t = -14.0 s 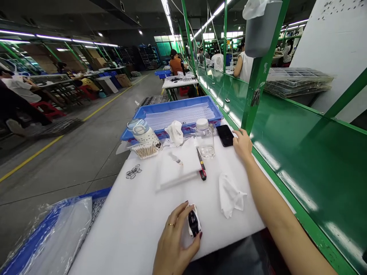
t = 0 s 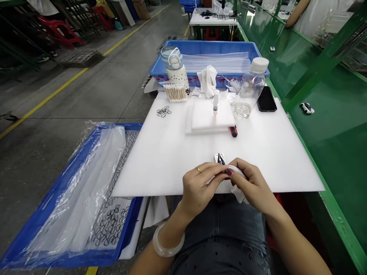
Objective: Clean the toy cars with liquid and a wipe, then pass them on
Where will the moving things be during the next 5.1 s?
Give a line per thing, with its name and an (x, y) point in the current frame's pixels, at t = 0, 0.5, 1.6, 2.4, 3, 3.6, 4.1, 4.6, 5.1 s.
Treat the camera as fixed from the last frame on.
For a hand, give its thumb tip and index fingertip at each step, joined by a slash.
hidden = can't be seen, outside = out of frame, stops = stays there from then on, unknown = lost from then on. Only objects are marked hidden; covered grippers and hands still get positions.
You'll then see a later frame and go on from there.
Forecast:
black and white toy car: (220, 160) (220, 160) (220, 160) (221, 164) (221, 165) (218, 169) stops
white cloth wipe: (236, 180) (238, 178) (242, 163) (237, 172) (238, 171) (240, 171) (246, 172) (242, 170) (237, 170)
small black ring-shaped trim piece: (227, 171) (211, 169) (213, 170) hidden hidden hidden hidden hidden hidden
left hand: (226, 173)/(231, 167) (209, 167)/(213, 165) (209, 172)/(209, 167) (222, 170)/(221, 160) (219, 170)/(221, 156) (220, 172)/(221, 159) (217, 168)/(221, 160) (217, 169)/(221, 162) (218, 172)/(221, 160)
right hand: (227, 168)/(228, 178) (231, 167)/(228, 173) (241, 163)/(236, 163) (228, 165)/(227, 168) (227, 165)/(228, 169) (225, 165)/(228, 167) (230, 165)/(229, 167) (228, 164)/(228, 167) (223, 166)/(228, 168)

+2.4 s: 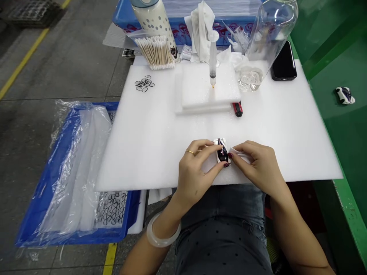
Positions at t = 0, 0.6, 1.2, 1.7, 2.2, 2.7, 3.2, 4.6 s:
black and white toy car: (222, 152) (223, 152) (219, 158) (220, 158) (220, 157) (219, 157) stops
white cloth wipe: (240, 155) (240, 154) (243, 155) (249, 155) (245, 153) (240, 153) (270, 129) (270, 129)
left hand: (223, 158)/(223, 147) (220, 159)/(223, 141) (222, 161)/(222, 146) (218, 157)/(223, 147) (218, 158)/(222, 149) (219, 161)/(223, 147) (192, 144)/(195, 135) (213, 166)/(214, 147)
right hand: (231, 153)/(230, 155) (230, 153)/(231, 157) (227, 153)/(231, 155) (234, 153)/(232, 155) (231, 151)/(231, 155) (225, 154)/(231, 155) (223, 160)/(218, 139) (216, 120)/(219, 113)

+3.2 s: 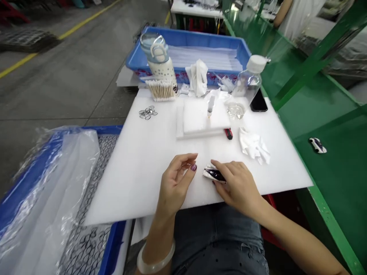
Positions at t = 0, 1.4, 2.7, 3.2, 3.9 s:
black and white toy car: (214, 174) (214, 175) (225, 172) stops
clear plastic syringe: (211, 105) (211, 105) (265, 157) (259, 153) (260, 155)
left hand: (195, 165)/(197, 157) (211, 185)/(212, 166) (230, 177)/(228, 168) stops
right hand: (221, 178)/(216, 159) (214, 144)/(216, 139) (312, 138)/(263, 168) (289, 134)/(260, 166) (296, 134)/(260, 169)

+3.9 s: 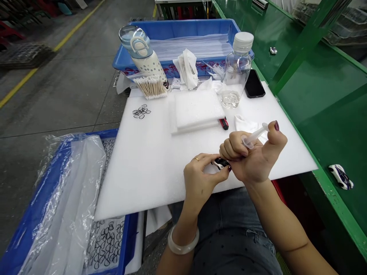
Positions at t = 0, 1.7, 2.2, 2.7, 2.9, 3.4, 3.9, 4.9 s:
white cloth wipe: (247, 125) (247, 125) (257, 121) (270, 116) (310, 5) (335, 15) (280, 102) (265, 58)
clear plastic syringe: (249, 140) (204, 95) stops
clear bottle with white cap: (237, 70) (237, 70) (237, 70) (237, 70) (237, 70) (279, 58) (289, 78) (239, 71)
small black ring-shaped trim piece: hidden hidden (101, 210) (48, 190) (166, 169) hidden hidden (214, 164)
left hand: (224, 166)/(223, 159) (44, 220)/(55, 218) (97, 201)/(100, 204) (53, 190)/(54, 189) (157, 168)/(169, 170) (175, 162)/(179, 166) (177, 162)/(182, 166) (212, 165)/(214, 162)

